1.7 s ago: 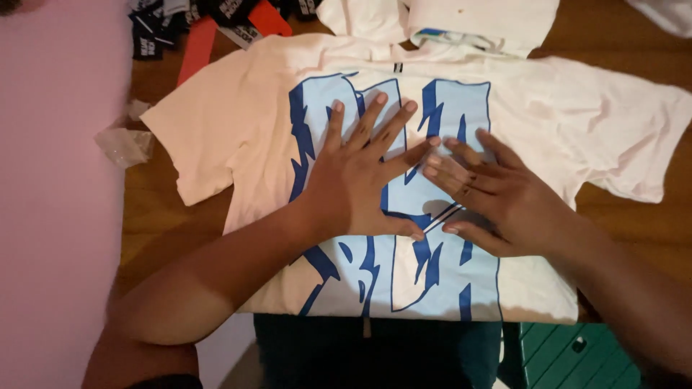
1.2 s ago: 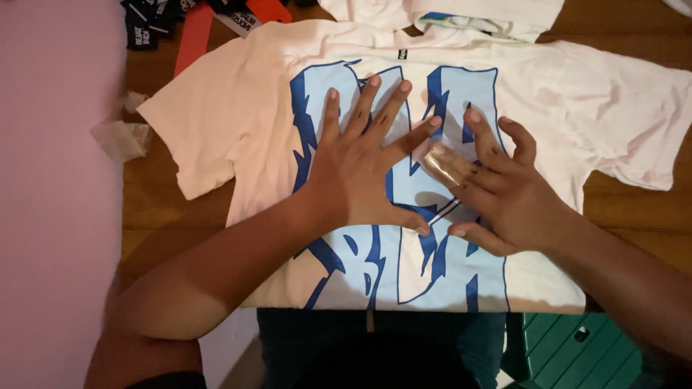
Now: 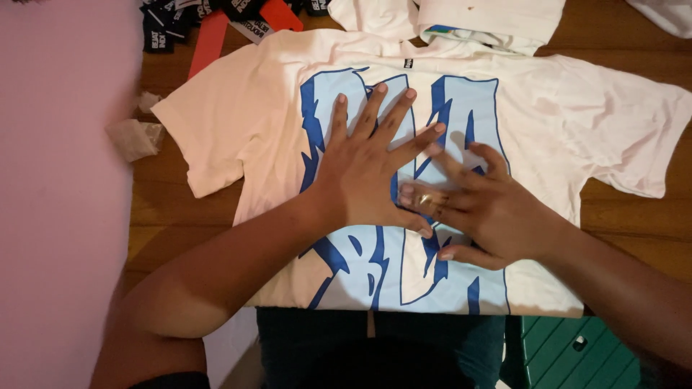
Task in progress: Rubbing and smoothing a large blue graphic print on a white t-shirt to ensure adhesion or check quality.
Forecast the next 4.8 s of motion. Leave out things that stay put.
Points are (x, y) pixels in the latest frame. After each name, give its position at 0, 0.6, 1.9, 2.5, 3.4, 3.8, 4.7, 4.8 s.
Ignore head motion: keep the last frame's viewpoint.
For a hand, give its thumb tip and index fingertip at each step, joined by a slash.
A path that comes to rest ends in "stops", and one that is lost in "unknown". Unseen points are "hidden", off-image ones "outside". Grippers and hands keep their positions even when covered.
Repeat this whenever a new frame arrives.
loop of clear adhesive tape: (422, 199) (436, 181) (452, 172) (431, 194) (440, 206) (443, 198) (538, 108) (526, 113)
left hand: (427, 231)/(441, 123) (430, 234)/(443, 121) (429, 233)/(441, 122) (430, 232)/(439, 122) (427, 235)/(439, 123) (427, 236)/(439, 122) (327, 183)/(308, 145) (325, 182)/(307, 145)
right hand: (438, 252)/(408, 201) (446, 231)/(420, 175) (468, 225)/(437, 173) (450, 259)/(417, 193) (463, 265)/(423, 207) (468, 261)/(431, 199) (483, 185)/(538, 93) (488, 184)/(518, 100)

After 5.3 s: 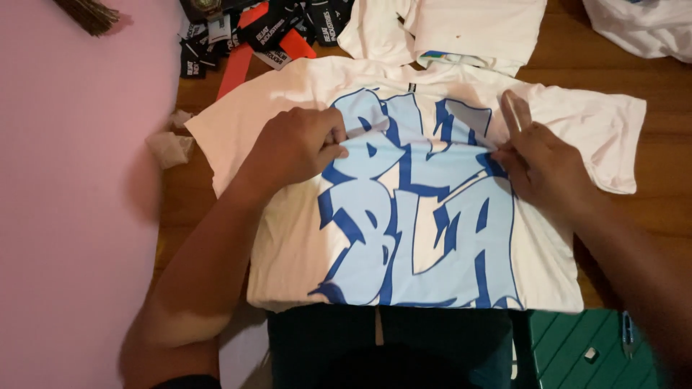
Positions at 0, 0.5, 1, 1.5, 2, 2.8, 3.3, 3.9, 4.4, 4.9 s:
white t-shirt with blue BLA BLA print: (416, 191) (421, 157) (427, 160) (426, 172) stops
loop of clear adhesive tape: (516, 112) (513, 70) (515, 164) (545, 181) (549, 72) (575, 61) (570, 58) (568, 64) (593, 53) (535, 80)
left hand: (343, 153)/(335, 144) (345, 114)/(335, 108) (390, 231)/(399, 166) (385, 271)/(396, 181) (326, 119)/(325, 117) (321, 102)/(321, 101) (332, 114)/(327, 101) (362, 111)/(357, 107) (374, 125)/(372, 120) (372, 117)/(374, 112)
right hand: (499, 157)/(510, 102) (502, 121)/(498, 58) (481, 230)/(500, 153) (504, 251)/(533, 169) (532, 135)/(537, 59) (552, 110)/(566, 52) (536, 117)/(557, 55) (539, 121)/(559, 122) (556, 113)/(575, 119) (503, 134)/(517, 84)

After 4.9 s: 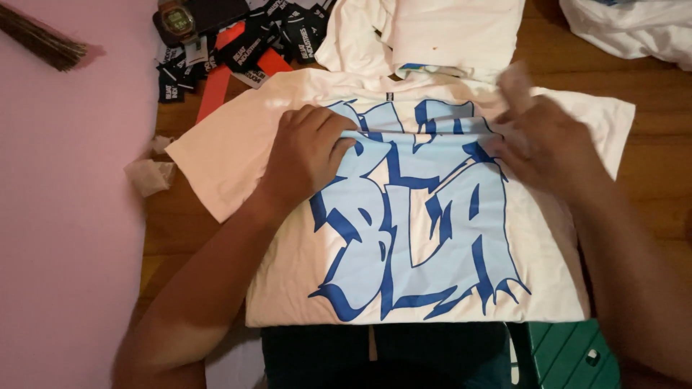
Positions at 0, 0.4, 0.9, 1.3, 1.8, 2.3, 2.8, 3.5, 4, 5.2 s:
loop of clear adhesive tape: (515, 86) (507, 93) (513, 89) (411, 174) (359, 194) (358, 193) (359, 190) (367, 169) (381, 159) (350, 209)
left hand: (352, 136)/(353, 131) (339, 143)/(336, 130) (345, 160)/(345, 147) (370, 253)/(361, 146) (352, 246)/(346, 135) (353, 246)/(347, 137) (353, 247)/(346, 136) (352, 248)/(346, 136) (351, 250)/(346, 137) (354, 248)/(332, 127)
right hand: (486, 142)/(497, 91) (502, 137)/(489, 94) (484, 141)/(498, 85) (425, 231)/(396, 176) (364, 245)/(342, 192) (364, 244)/(342, 193) (367, 237)/(343, 189) (367, 225)/(357, 171) (372, 209)/(373, 146) (364, 262)/(336, 208)

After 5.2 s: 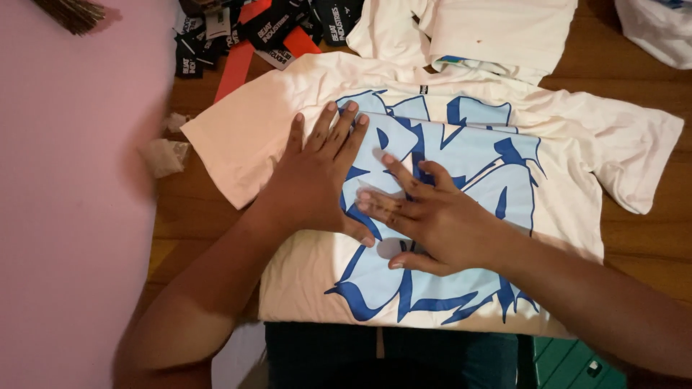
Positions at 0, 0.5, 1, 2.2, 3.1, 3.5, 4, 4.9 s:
loop of clear adhesive tape: (378, 205) (378, 206) (383, 187) (369, 181) (372, 171) (390, 149) (397, 138) (377, 146)
left hand: (374, 244)/(364, 117) (351, 242)/(348, 109) (362, 223)/(366, 130) (365, 226)/(343, 135) (365, 232)/(331, 126) (365, 231)/(332, 125) (365, 235)/(331, 126) (364, 235)/(327, 123)
right hand: (388, 262)/(364, 203) (393, 257)/(364, 204) (385, 260)/(368, 187) (370, 230)/(351, 182) (375, 225)/(357, 163) (378, 202)/(376, 137) (389, 191)/(383, 132) (369, 198)/(365, 132)

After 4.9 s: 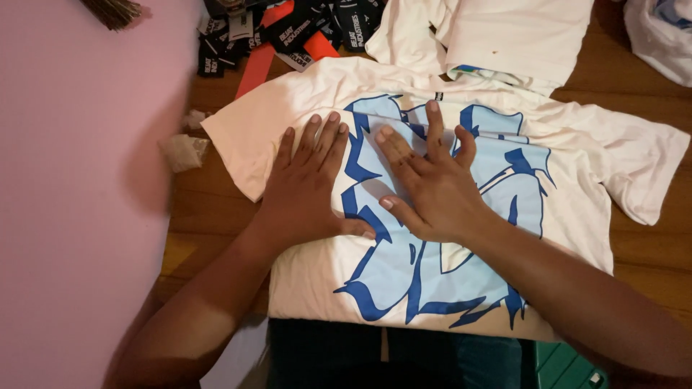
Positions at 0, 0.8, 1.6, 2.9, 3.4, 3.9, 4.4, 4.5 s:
loop of clear adhesive tape: (394, 148) (387, 150) (368, 183) (374, 169) (388, 162) (403, 159) stops
left hand: (375, 236)/(343, 125) (374, 236)/(343, 125) (375, 236)/(344, 126) (375, 232)/(344, 128) (375, 236)/(344, 128) (376, 236)/(350, 130) (399, 204)/(387, 133) (402, 199)/(395, 134)
right hand: (383, 199)/(382, 135) (381, 201)/(376, 138) (378, 230)/(352, 179) (377, 222)/(359, 161) (381, 207)/(374, 154) (399, 208)/(388, 152) (402, 203)/(389, 152) (405, 202)/(393, 159)

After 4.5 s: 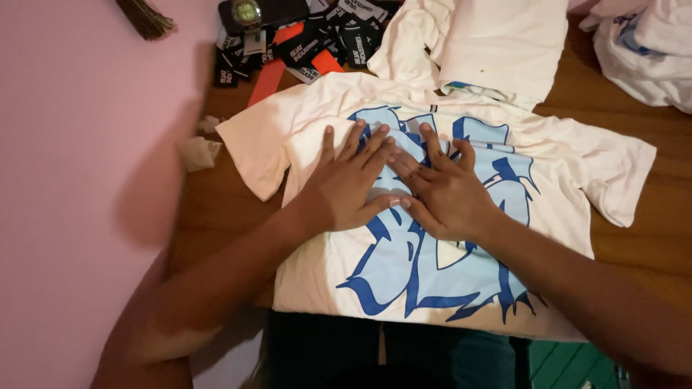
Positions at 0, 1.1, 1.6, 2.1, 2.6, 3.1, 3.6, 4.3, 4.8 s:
loop of clear adhesive tape: (402, 163) (412, 167) (417, 161) (415, 162) (401, 183) (410, 172) (415, 165) (398, 188) (413, 167)
right hand: (402, 201)/(391, 163) (407, 208)/(399, 162) (410, 205)/(405, 158) (410, 218)/(404, 166) (403, 231)/(388, 184) (406, 215)/(398, 170) (410, 206)/(403, 162) (405, 227)/(385, 188) (408, 205)/(400, 162)

